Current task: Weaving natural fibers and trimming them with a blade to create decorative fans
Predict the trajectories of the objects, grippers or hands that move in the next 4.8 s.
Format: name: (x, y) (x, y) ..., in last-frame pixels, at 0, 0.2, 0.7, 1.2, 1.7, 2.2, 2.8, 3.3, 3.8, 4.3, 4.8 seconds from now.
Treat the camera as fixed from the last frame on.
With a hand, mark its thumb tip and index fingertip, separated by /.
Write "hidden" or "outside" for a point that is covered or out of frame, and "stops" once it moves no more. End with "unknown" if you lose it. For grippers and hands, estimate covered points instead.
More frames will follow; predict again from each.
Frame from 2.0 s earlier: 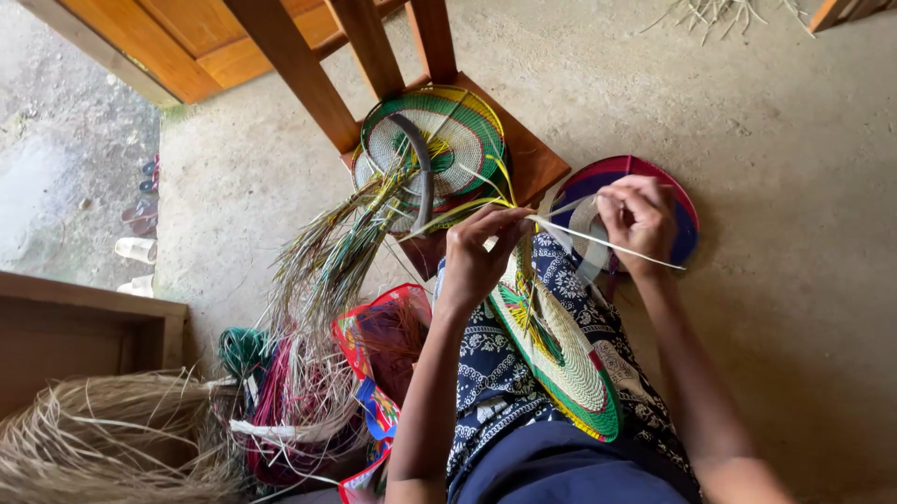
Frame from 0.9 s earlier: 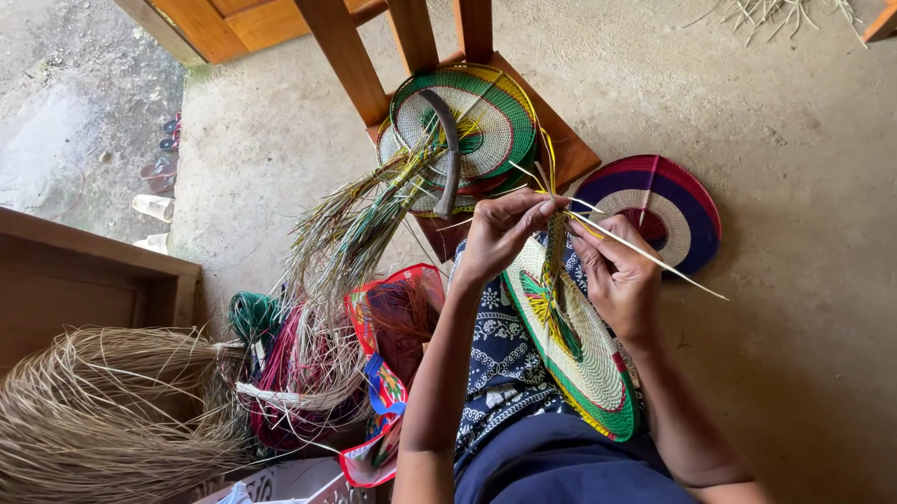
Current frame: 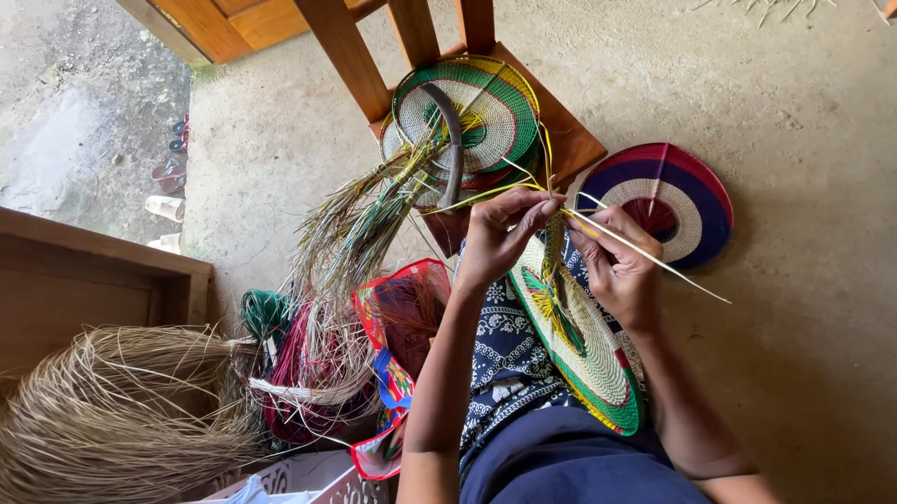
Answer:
left hand: (552, 206)/(558, 195) (554, 206)/(557, 193) (551, 205)/(555, 195) (547, 209)/(549, 200) (551, 238)/(552, 240) (546, 211)/(538, 204) (540, 210)/(533, 205) (544, 217)/(537, 211) (548, 219)/(545, 213) stops
right hand: (571, 229)/(565, 227) (569, 225)/(562, 223) (565, 223)/(560, 221) (555, 224)/(559, 230) (554, 226)/(560, 230) (558, 228)/(558, 230) (555, 223)/(556, 223) (547, 235)/(562, 227) (546, 269)/(548, 271) (576, 236)/(565, 220) (562, 233)/(552, 221)

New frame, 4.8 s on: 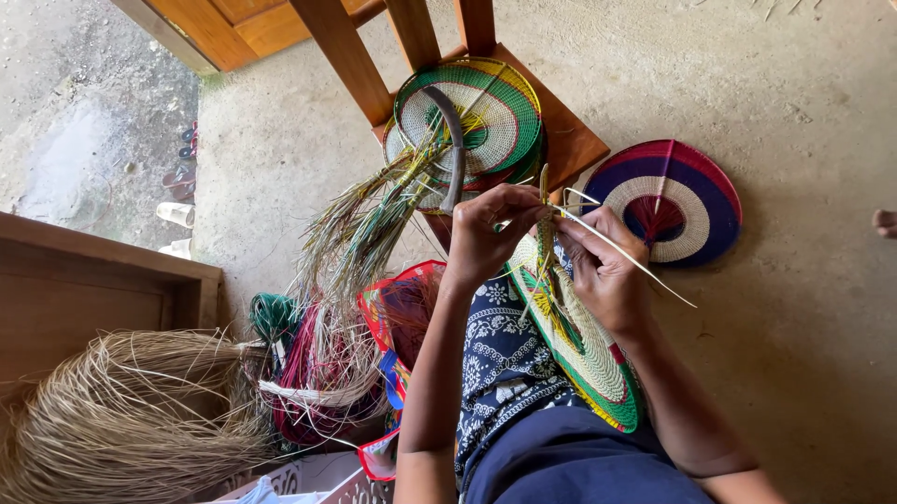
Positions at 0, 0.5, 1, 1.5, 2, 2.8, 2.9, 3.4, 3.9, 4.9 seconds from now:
left hand: (544, 213)/(540, 205) (539, 212)/(535, 204) (529, 200)/(519, 207) (547, 253)/(543, 257) (529, 245)/(530, 248) (518, 240)/(521, 246) (539, 243)/(535, 240) (533, 240)/(527, 235) (542, 235)/(533, 231) (523, 219)/(516, 216)
right hand: (557, 230)/(546, 218) (551, 226)/(550, 221) (552, 220)/(553, 220) (546, 221)/(551, 223) (543, 222)/(547, 225) (539, 228)/(547, 232) (533, 232)/(544, 233) (542, 227)/(546, 227) (535, 239)/(536, 235) (543, 230)/(547, 231)

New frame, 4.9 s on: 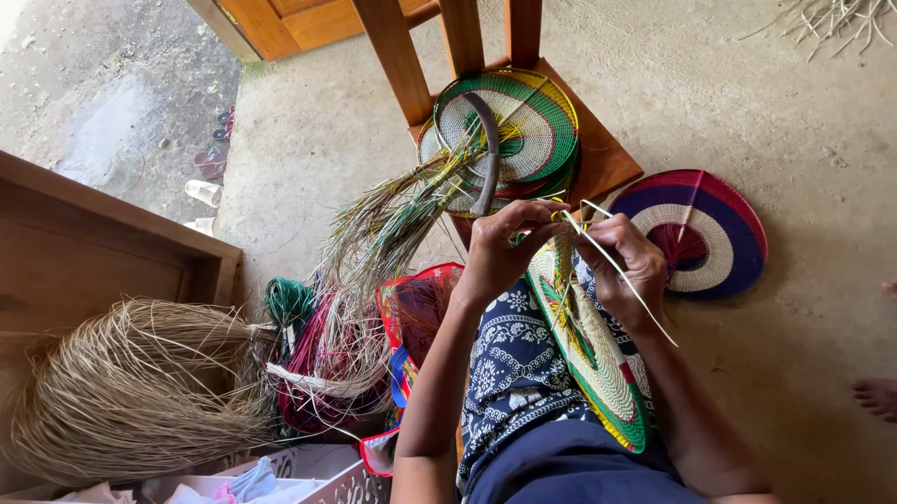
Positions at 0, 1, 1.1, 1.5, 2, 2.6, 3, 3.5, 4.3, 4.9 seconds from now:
green, cream and yellow woven fan: (584, 343) (590, 344) (591, 345) (593, 339) (602, 336) (608, 335) (604, 334) (600, 334) (603, 340) (598, 342)
left hand: (559, 227)/(553, 223) (607, 225)/(607, 222) (615, 226)/(614, 222) (611, 225)/(613, 221) (604, 235)/(612, 215) (606, 223)/(602, 216) (600, 222)/(596, 215) (596, 224)/(592, 217) (591, 222)/(580, 229) (589, 245)/(588, 250)
right hand: (577, 240)/(580, 242) (603, 240)/(627, 244) (613, 234)/(630, 240) (613, 235)/(627, 244) (613, 281)/(617, 287) (621, 247)/(616, 231) (613, 249)/(606, 238) (612, 248)/(603, 239) (609, 240)/(612, 236) (593, 241)/(601, 240)

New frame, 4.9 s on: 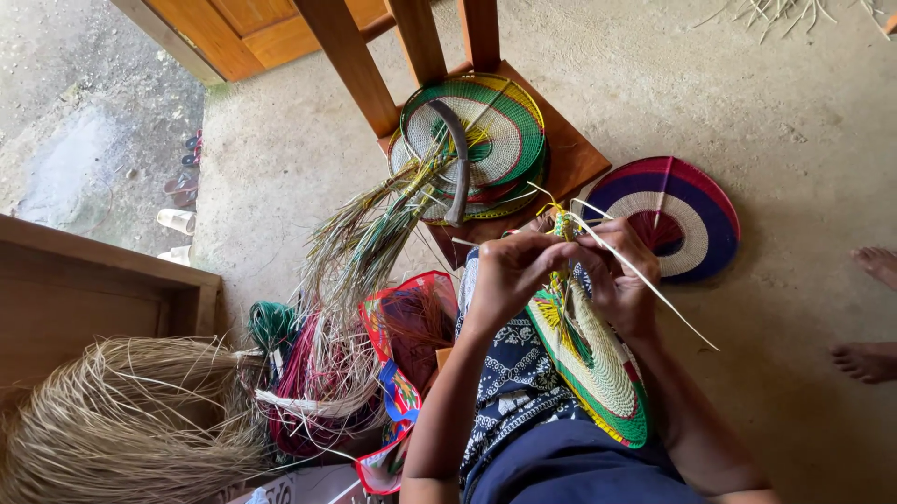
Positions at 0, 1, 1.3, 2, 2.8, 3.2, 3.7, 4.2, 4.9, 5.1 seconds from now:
left hand: (565, 248)/(565, 253) (558, 232)/(551, 229) (556, 230)/(551, 227) (561, 235)/(559, 229) (573, 236)/(562, 202) (579, 227)/(570, 196) (585, 230)/(578, 199) (580, 233)/(578, 205) stops
right hand: (568, 244)/(577, 242) (570, 242)/(566, 240) (567, 254)/(570, 248) (561, 253)/(581, 243) (578, 274)/(579, 275) (656, 284)/(641, 257) (600, 235)/(586, 216) (599, 236)/(587, 220) (593, 231)/(583, 226) (589, 226)/(582, 223)

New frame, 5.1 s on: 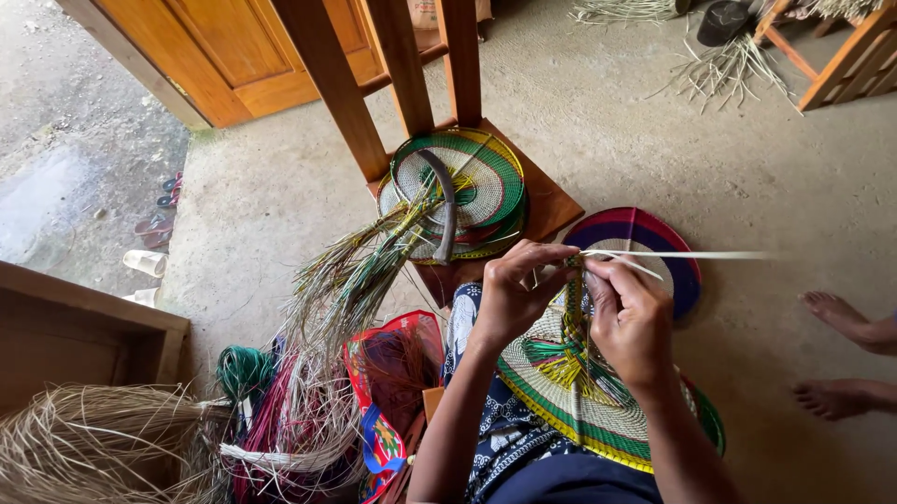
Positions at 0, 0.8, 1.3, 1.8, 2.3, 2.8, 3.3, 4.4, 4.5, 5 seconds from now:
green, cream and yellow woven fan: (597, 378) (600, 375) (615, 382) (616, 387) (618, 386) (613, 383) (612, 381) (603, 388) (602, 388) (595, 381)
left hand: (574, 273)/(573, 256) (577, 278)/(577, 258) (587, 260)/(568, 284) (590, 311)/(582, 313) (602, 315)/(595, 312) (572, 252)/(563, 257) (569, 248)/(561, 252) (572, 265)/(564, 266) (579, 270)/(571, 268) (568, 271)/(572, 248)
right hand: (586, 269)/(579, 267) (590, 269)/(594, 272) (587, 281)/(591, 279) (590, 279)/(589, 276) (591, 279)/(592, 276) (589, 284)/(591, 283) (596, 285)/(596, 283) (569, 302)/(581, 299) (574, 300)/(590, 293) (579, 314)/(590, 329)

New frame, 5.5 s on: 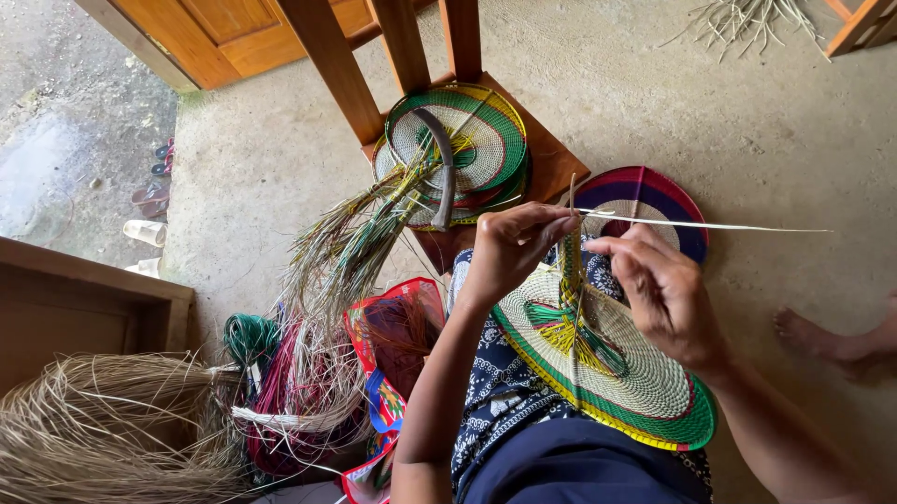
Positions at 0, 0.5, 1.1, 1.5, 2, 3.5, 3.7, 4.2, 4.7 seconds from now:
left hand: (567, 226)/(571, 216) (566, 232)/(569, 222) (563, 234)/(565, 226) (556, 232)/(560, 225) (566, 259)/(565, 259) (560, 234)/(553, 226) (565, 237)/(558, 233) (568, 244)/(559, 242) (566, 243)/(562, 242)
right hand: (614, 255)/(587, 252) (591, 251)/(580, 238) (580, 248)/(583, 245) (578, 247)/(584, 247) (575, 244)/(580, 245) (556, 266)/(569, 265) (555, 270)/(569, 267) (570, 258)/(573, 253) (561, 279)/(571, 284)

